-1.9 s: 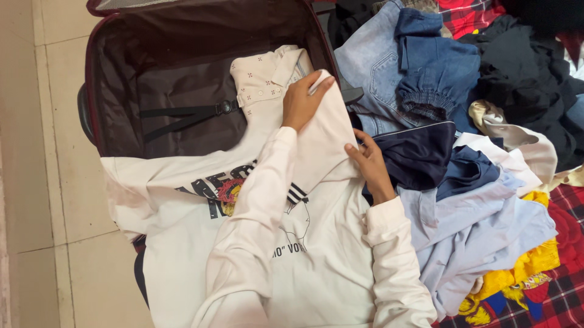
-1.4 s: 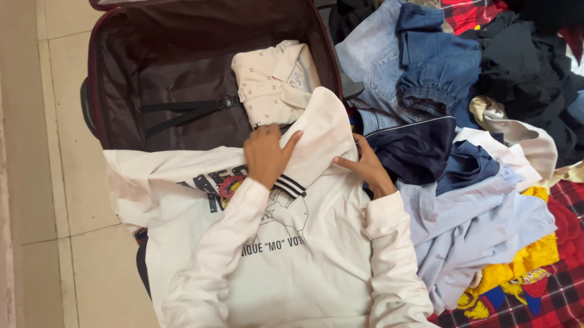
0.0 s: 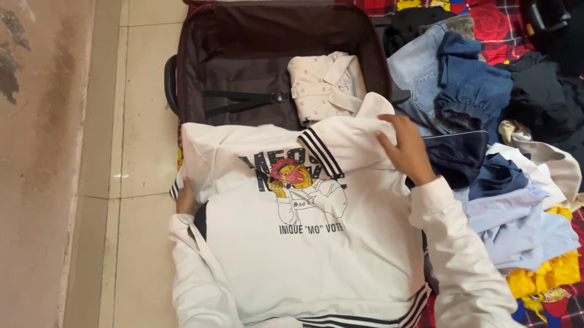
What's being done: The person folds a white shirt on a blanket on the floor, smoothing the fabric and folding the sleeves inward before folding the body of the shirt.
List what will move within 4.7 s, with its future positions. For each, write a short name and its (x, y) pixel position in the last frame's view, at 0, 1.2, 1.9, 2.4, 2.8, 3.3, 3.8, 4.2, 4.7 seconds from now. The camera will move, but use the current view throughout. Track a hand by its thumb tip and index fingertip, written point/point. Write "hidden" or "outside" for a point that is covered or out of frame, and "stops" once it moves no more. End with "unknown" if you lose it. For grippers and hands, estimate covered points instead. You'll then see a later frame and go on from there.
white printed shirt with black-striped trim: (306, 219) (293, 206) (297, 207) (300, 209) (303, 209) (302, 205) stops
left hand: (186, 173)/(193, 181) (159, 183)/(172, 179) (189, 194)/(212, 209) (188, 189)/(201, 185) (144, 180)/(154, 177) (112, 164)/(117, 143) (116, 183)/(120, 166) (111, 185)/(115, 168) (102, 175)/(102, 155)
right hand: (380, 132)/(384, 115) (317, 132)/(321, 111) (316, 132)/(320, 112) (320, 134)/(324, 117) (322, 134)/(327, 116) (273, 118)/(274, 111) (200, 112)/(201, 110) (189, 101)/(199, 101) (222, 92)/(226, 79)

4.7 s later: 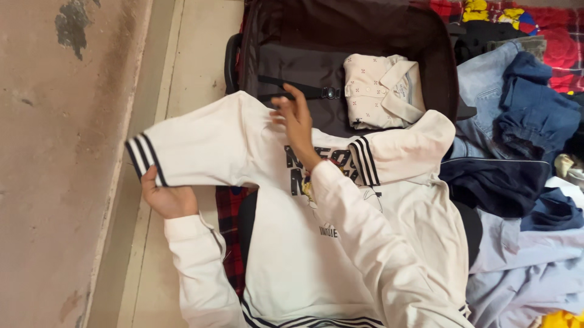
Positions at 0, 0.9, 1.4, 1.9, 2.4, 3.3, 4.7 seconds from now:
white printed shirt with black-striped trim: (345, 223) (348, 226) (347, 232) (337, 227) (342, 235) (344, 232) (350, 230)
left hand: (153, 171)/(154, 150) (293, 231)/(281, 201) (287, 249)/(270, 221) (257, 323)/(234, 309) (228, 324)/(224, 308) (325, 181)/(315, 140) (330, 187)/(340, 158)
right hand: (282, 100)/(284, 86) (324, 147)/(340, 122) (348, 173)/(359, 142) (443, 298)/(457, 287) outside (424, 121)/(440, 115) (371, 128)/(371, 125)

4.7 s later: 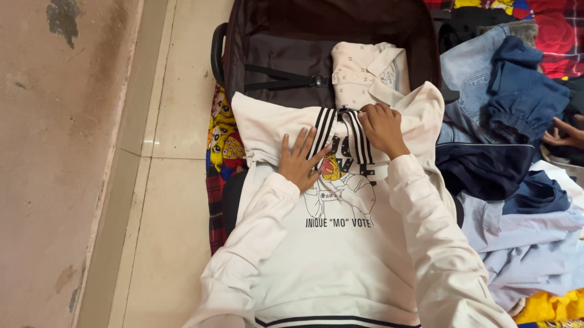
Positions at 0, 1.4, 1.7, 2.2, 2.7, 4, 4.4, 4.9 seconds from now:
white printed shirt with black-striped trim: (339, 214) (350, 207) (374, 210) (362, 210) (363, 212) (366, 204) (368, 215) (365, 219)
left hand: (321, 172)/(331, 143) (305, 319)/(287, 325) (333, 327)/(328, 316) (335, 323)/(337, 305) (290, 112)/(282, 114) (299, 178)/(295, 178) (318, 273)/(294, 246) (290, 259)/(304, 261)
right hand: (362, 115)/(362, 113) (268, 93)/(263, 80) (319, 101)/(327, 72) (323, 116)/(324, 92) (328, 126)/(336, 103) (358, 164)/(361, 145) (348, 272)/(349, 249) (319, 312)/(321, 271)

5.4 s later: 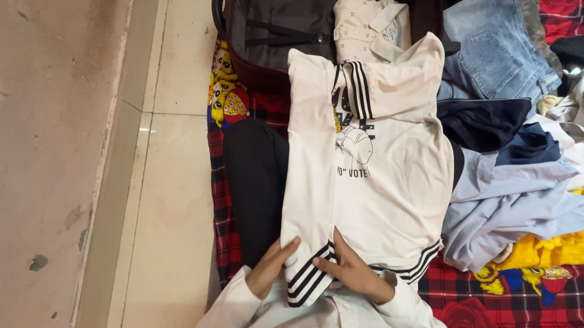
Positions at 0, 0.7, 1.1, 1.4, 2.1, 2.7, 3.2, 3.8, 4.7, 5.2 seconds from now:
white printed shirt with black-striped trim: (362, 169) (361, 176) (367, 175) (373, 176) (382, 167) (362, 162) (357, 163) (365, 166) (366, 169) (366, 175)
left hand: (299, 241)/(305, 234) (301, 281)/(285, 244) (338, 188)/(325, 166) (392, 101)/(401, 98) (445, 65)/(456, 60) (381, 54)/(383, 41) (366, 65)/(366, 39) (401, 60)/(395, 61) (336, 184)/(329, 156) (341, 248)/(326, 213)
right hand: (315, 260)/(323, 221) (399, 239)/(406, 224) (438, 251)/(442, 241) (448, 263)/(448, 259) (435, 271)/(440, 263) (366, 277)/(365, 251) (376, 269)/(369, 250) (395, 259)/(397, 256) (423, 239)/(424, 238) (397, 257)/(400, 238)

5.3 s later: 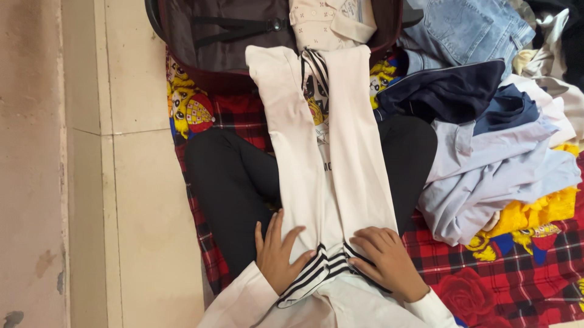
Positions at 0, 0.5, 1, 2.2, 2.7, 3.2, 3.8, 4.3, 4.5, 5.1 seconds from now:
white printed shirt with black-striped trim: (328, 169) (326, 168) (324, 167) (324, 165) (317, 134) (315, 124) (314, 115) stops
left hand: (315, 253)/(299, 225) (319, 258)/(314, 253) (322, 252)/(323, 250) (289, 277)/(306, 259) (281, 174)/(291, 168) (275, 156)/(288, 154) (273, 114)/(280, 117) (281, 110)/(279, 123) (280, 111)/(278, 131) (294, 120)/(278, 146)
right hand: (350, 261)/(352, 239) (353, 253)/(340, 240) (340, 246)/(331, 236) (380, 251)/(356, 242) (363, 186)/(348, 177) (355, 153)/(349, 149) (354, 115)/(353, 113) (352, 116)/(363, 102) (350, 111)/(370, 96) (359, 172)/(363, 159)

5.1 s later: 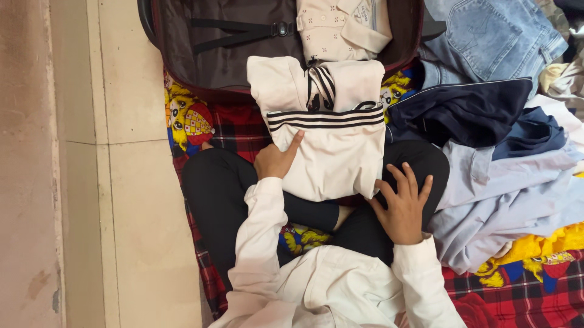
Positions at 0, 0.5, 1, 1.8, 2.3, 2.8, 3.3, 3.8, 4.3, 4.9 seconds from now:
white printed shirt with black-striped trim: (323, 129) (331, 138) (321, 155) (306, 218) (303, 221) (305, 222) (306, 224) (306, 224) (309, 221) (313, 218)
left hand: (302, 136)/(283, 159) (289, 175)/(294, 158) (283, 219)/(272, 193) (277, 287)/(245, 264) (265, 287)/(256, 282) (278, 291)/(274, 270) (279, 317)/(267, 311) (260, 303)/(247, 318) (292, 248)/(287, 233) (349, 199)/(345, 188)
right hand: (370, 198)/(376, 185) (395, 193)/(407, 184) (379, 248)/(365, 222) (365, 239)/(369, 217) (340, 201)/(338, 181) (274, 229)/(276, 212) (274, 222)/(276, 211) (273, 222)/(276, 209) (376, 246)/(391, 257) (369, 292)/(377, 279)

